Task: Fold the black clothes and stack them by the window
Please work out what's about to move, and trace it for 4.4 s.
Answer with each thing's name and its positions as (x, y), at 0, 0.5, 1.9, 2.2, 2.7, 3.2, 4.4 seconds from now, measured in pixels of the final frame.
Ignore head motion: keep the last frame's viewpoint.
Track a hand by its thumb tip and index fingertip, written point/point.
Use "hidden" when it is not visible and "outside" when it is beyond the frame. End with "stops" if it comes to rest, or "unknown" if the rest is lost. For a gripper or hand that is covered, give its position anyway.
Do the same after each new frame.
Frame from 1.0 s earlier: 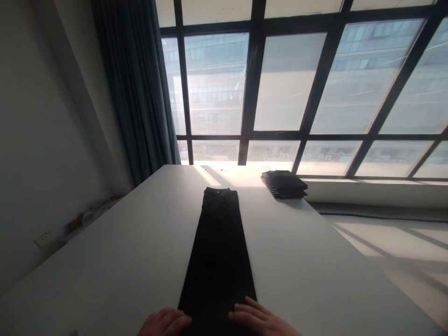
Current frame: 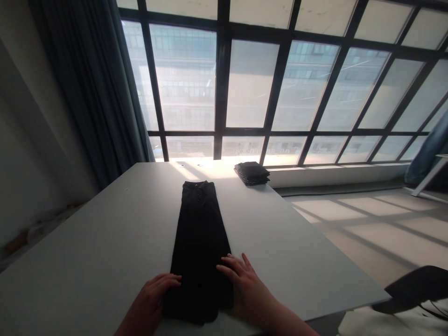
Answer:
left hand: (166, 297)/(180, 288) (163, 312)/(183, 305) (176, 276)/(188, 249) (188, 265)/(193, 247) (201, 277)/(206, 245) (198, 290)/(203, 261) (189, 192)/(184, 186)
right hand: (226, 301)/(216, 266) (236, 301)/(226, 296) (233, 256)/(224, 245) (227, 247)/(220, 233) (217, 269)/(212, 245) (220, 299)/(214, 266) (212, 191)/(210, 188)

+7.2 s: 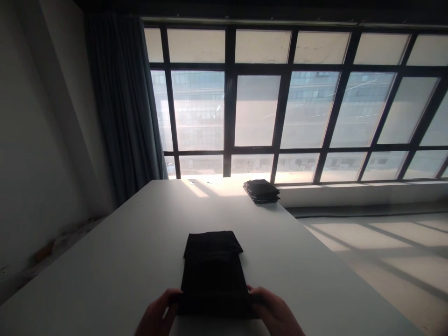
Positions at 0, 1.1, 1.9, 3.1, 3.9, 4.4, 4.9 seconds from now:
black trousers: (214, 273) (212, 261) (214, 279) (217, 283) (216, 283) (220, 276) (217, 274)
left hand: (175, 303)/(182, 301) (208, 240)/(210, 233) (214, 252)/(210, 256) (216, 261)/(209, 262) (213, 249)/(208, 254) (214, 252)/(217, 250) (218, 247)/(217, 244)
right hand: (250, 302)/(246, 305) (214, 244)/(213, 234) (219, 247)/(223, 254) (219, 247)/(225, 256) (222, 247)/(224, 248) stops

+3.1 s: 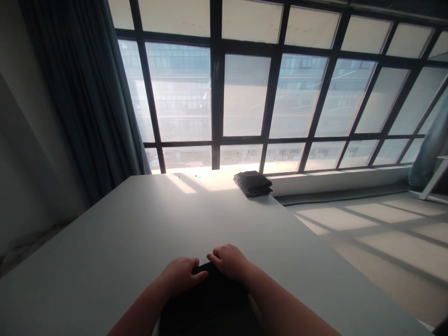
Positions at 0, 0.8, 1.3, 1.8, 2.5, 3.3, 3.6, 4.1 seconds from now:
black trousers: (206, 301) (206, 300) (210, 292) (207, 291) (219, 287) (203, 292) (206, 290) (206, 285)
left hand: (205, 273)/(197, 274) (202, 258)/(196, 264) (203, 263)/(206, 258) (208, 257)/(206, 250) (207, 256)/(205, 262) (197, 247)/(194, 259) (198, 250)/(196, 262) (198, 248)/(195, 256)
right hand: (209, 255)/(215, 264) (211, 254)/(214, 254) (211, 252)/(213, 252) (211, 252)/(213, 251) (218, 253)/(216, 249) (218, 281)/(207, 262) (221, 279)/(209, 265) (221, 277)/(212, 266)

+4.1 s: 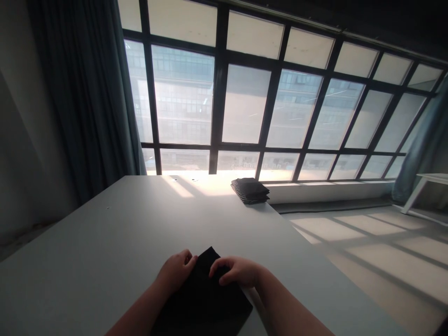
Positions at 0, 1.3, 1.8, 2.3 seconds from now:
black trousers: (204, 297) (220, 147) (251, 184) (252, 185)
left hand: (195, 256)/(192, 264) (194, 267)/(196, 250) stops
right hand: (221, 288)/(211, 276) (235, 144)/(233, 136) (253, 189)/(256, 187) (249, 204)/(251, 197)

